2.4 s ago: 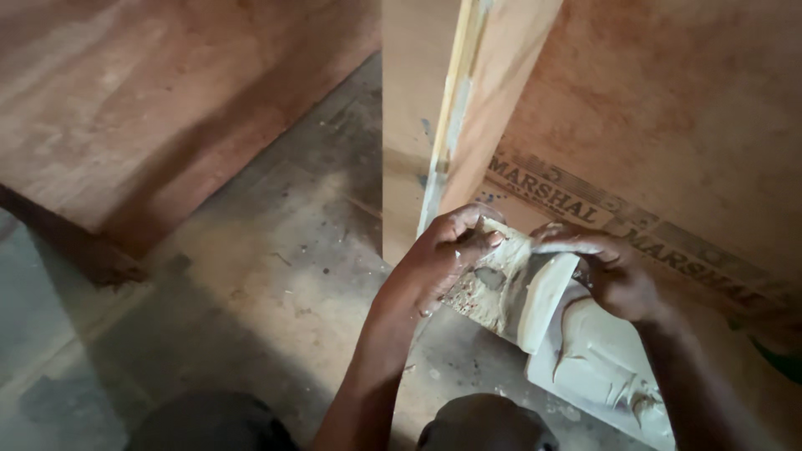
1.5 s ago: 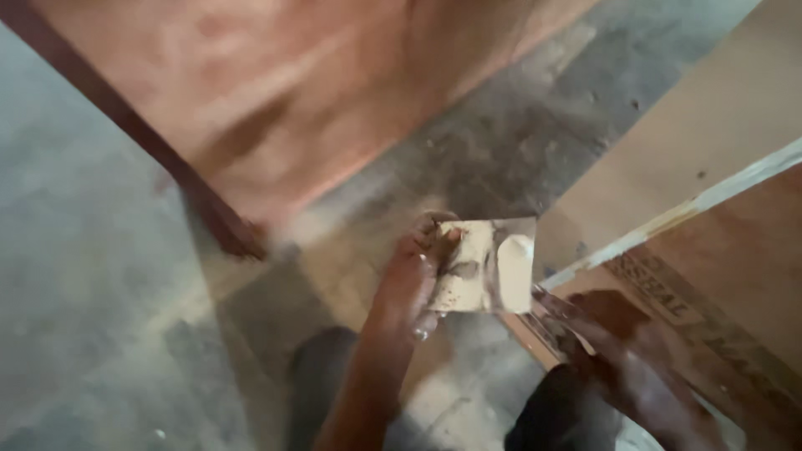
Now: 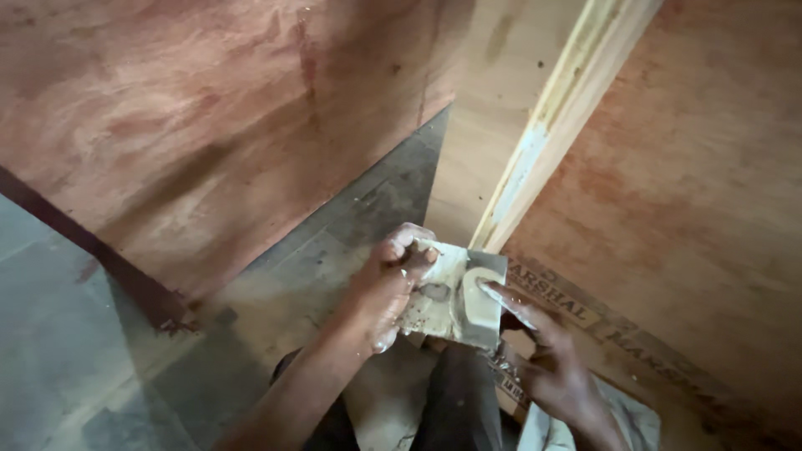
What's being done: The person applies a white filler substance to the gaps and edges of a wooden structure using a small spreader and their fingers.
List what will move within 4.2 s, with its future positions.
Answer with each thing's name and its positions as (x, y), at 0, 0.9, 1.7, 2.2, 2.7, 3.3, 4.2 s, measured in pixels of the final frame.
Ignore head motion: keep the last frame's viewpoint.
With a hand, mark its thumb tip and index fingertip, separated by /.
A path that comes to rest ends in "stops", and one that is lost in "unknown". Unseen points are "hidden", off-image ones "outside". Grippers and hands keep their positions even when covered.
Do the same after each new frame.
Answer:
flat metal putty spreader: (456, 294) (414, 282) (423, 310) (424, 295) (397, 244) (412, 245) (416, 281)
left hand: (437, 250)/(435, 247) (387, 255)/(390, 242) (396, 271)/(399, 267) (403, 258)/(404, 252) (359, 220)/(366, 216) (380, 218)/(382, 213) (398, 238)/(398, 235)
right hand: (500, 347)/(503, 282) (506, 256)/(515, 221) (489, 283)/(494, 234) (481, 357)/(454, 308) (505, 150)/(542, 80) (499, 165)/(532, 83) (479, 330)/(483, 262)

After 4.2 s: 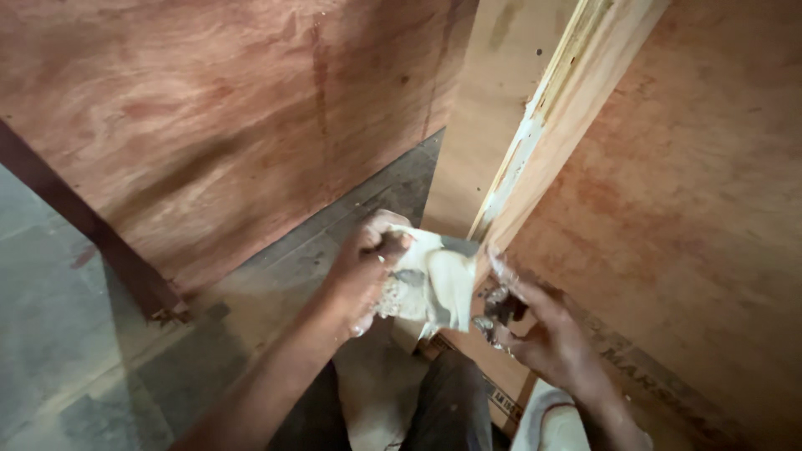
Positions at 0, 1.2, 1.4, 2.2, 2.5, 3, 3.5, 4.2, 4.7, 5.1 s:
flat metal putty spreader: (430, 281) (417, 260) (424, 261) (456, 265) (451, 276) (404, 231) (394, 243) (434, 256) (419, 266) (418, 271)
left hand: (414, 238)/(415, 235) (392, 228)/(394, 226) (400, 226)/(405, 224) (433, 231)/(439, 228) (432, 232)/(433, 230) (377, 212)/(381, 209) (370, 221)/(378, 220) (409, 226)/(413, 225) (395, 233)/(402, 229) (397, 239)/(405, 238)
right hand: (487, 333)/(495, 265) (527, 178)/(547, 116) (513, 189)/(536, 121) (479, 322)/(509, 237) (506, 300)/(501, 245) (500, 240)/(489, 220) (498, 199)/(529, 153) (470, 298)/(480, 231) (563, 166)/(544, 121) (569, 170)/(572, 106)

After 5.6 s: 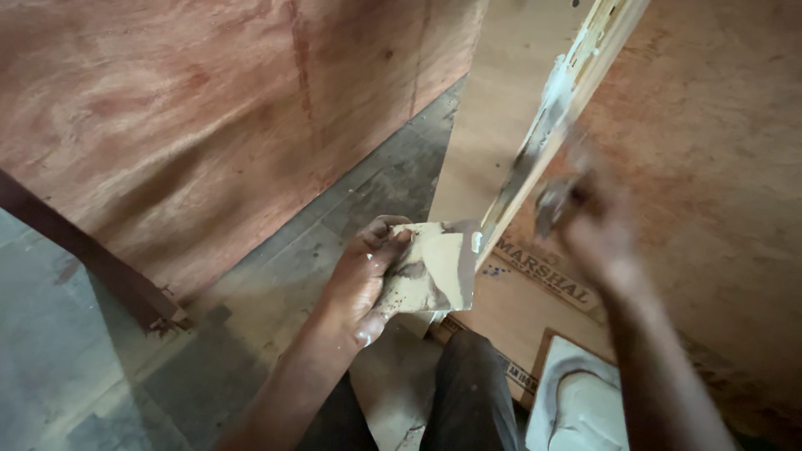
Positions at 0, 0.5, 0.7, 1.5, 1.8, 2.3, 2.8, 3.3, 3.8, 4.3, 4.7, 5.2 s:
flat metal putty spreader: (430, 267) (436, 271) (445, 277) (435, 268) (431, 266) (424, 287) (434, 289) (449, 285) (446, 280) (459, 291) (419, 262) (429, 281)
left hand: (408, 229)/(416, 230) (412, 233)/(417, 231) (422, 237)/(422, 231) (403, 229)/(405, 226) (398, 231)/(398, 227) (396, 246)/(397, 243) (410, 249)/(411, 244) (418, 244)/(419, 236) (415, 243)/(418, 237) (432, 248)/(432, 240) (392, 237)/(392, 235) (401, 249)/(402, 243)
right hand: (553, 179)/(544, 145) (505, 243)/(515, 193) (494, 305)/(504, 235) (516, 337)/(496, 294) (586, 145)/(572, 109) (580, 190)/(576, 138) (549, 185)/(548, 130) (557, 174)/(559, 137) (509, 300)/(497, 245) (531, 360)/(501, 307) (517, 314)/(497, 273) (512, 236)/(515, 182)

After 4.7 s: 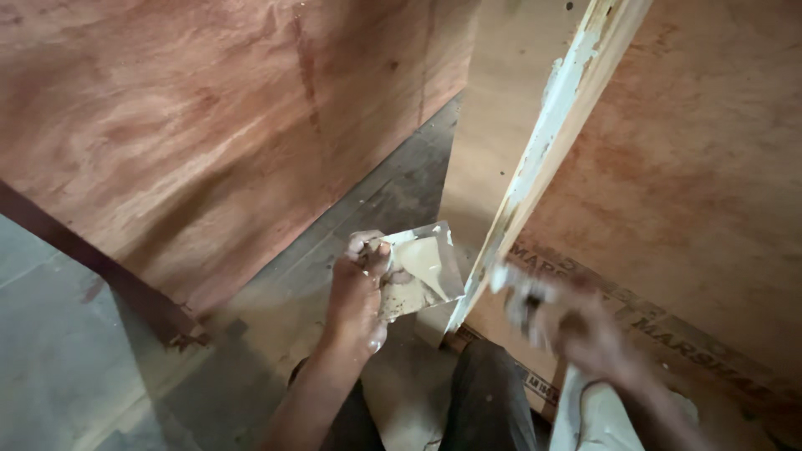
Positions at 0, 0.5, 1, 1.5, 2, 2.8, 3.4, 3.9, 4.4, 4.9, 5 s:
flat metal putty spreader: (419, 269) (429, 288) (437, 291) (437, 287) (436, 298) (401, 284) (415, 301) (415, 308) (425, 309) (443, 321) (428, 314)
left hand: (390, 246)/(390, 243) (399, 257)/(400, 251) (409, 256)/(408, 251) (407, 254)/(407, 249) (410, 263)/(413, 256) (367, 255)/(369, 247) (388, 267)/(391, 259) (389, 273)/(390, 264) (399, 270)/(402, 262) (417, 279)/(422, 271) (409, 276)/(413, 268)
right hand: (519, 320)/(497, 278) (511, 239)/(511, 185) (509, 221)/(527, 172) (539, 207)/(542, 146) (490, 321)/(476, 281) (473, 345)/(440, 320) (638, 83)/(615, 67) (613, 62)/outside (592, 97)/(578, 33) (593, 121)/(597, 51) (562, 147)/(568, 65)

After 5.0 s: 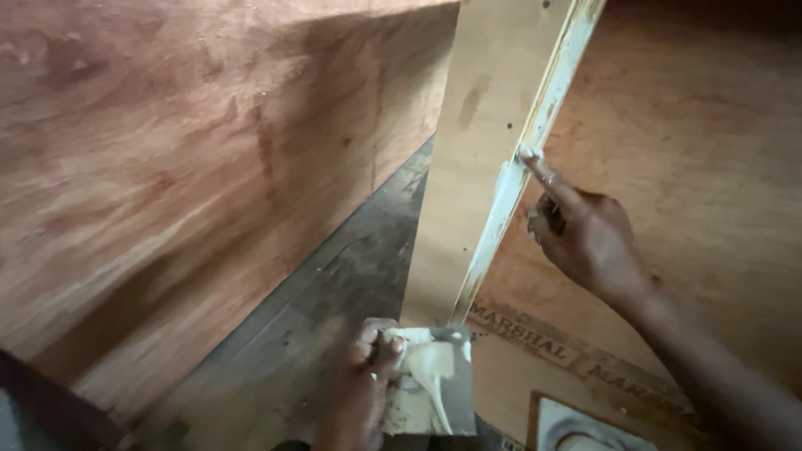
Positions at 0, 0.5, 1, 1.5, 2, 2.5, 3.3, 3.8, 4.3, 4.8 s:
flat metal putty spreader: (429, 381) (436, 370) (443, 363) (459, 363) (440, 391) (414, 426) (432, 434) (426, 436) outside outside
left hand: (407, 344)/(408, 335) (406, 329)/(408, 321) (414, 316)/(416, 308) (429, 322)/(432, 316) (423, 345)/(424, 340) (387, 404)/(392, 395) (401, 402)/(405, 399) (393, 404)/(398, 403) (407, 420)/(415, 415) (383, 444)/(390, 433)
right hand: (534, 217)/(531, 153) (553, 215)/(529, 160) (524, 383)/(507, 395) (506, 370)/(506, 304) (497, 397)/(483, 358) outside/(462, 412) outside/(446, 434) outside/(449, 436) outside/(470, 439) outside/(471, 449)

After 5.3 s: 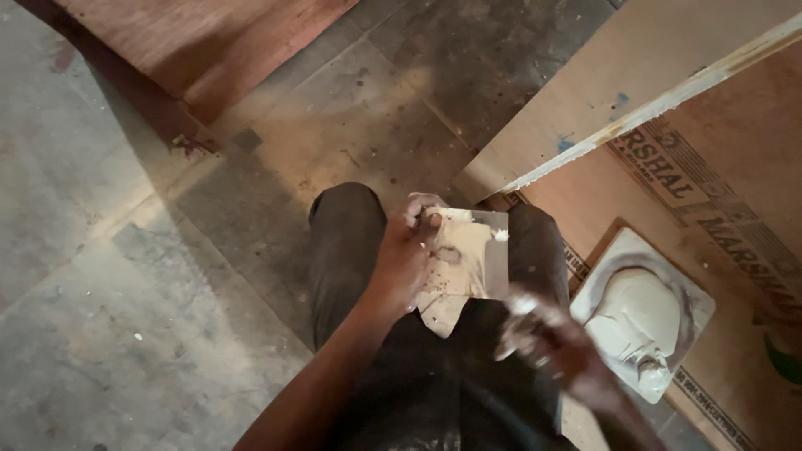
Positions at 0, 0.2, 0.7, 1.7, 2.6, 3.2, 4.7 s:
flat metal putty spreader: (465, 254) (489, 282) (501, 287) (513, 278) (529, 287) (511, 258) (514, 252)
left hand: (441, 211)/(449, 208) (474, 232)/(483, 227) (492, 233)/(500, 233) (495, 228)/(504, 229) (520, 223)/(533, 223) (491, 204)/(498, 206) (492, 205)/(498, 207)
right hand: (527, 339)/(511, 299) (540, 301)/(526, 248) (550, 321)/(503, 262) (523, 320)/(566, 225) (574, 301)/(588, 261) (529, 343)/(530, 288) (526, 351)/(507, 276)

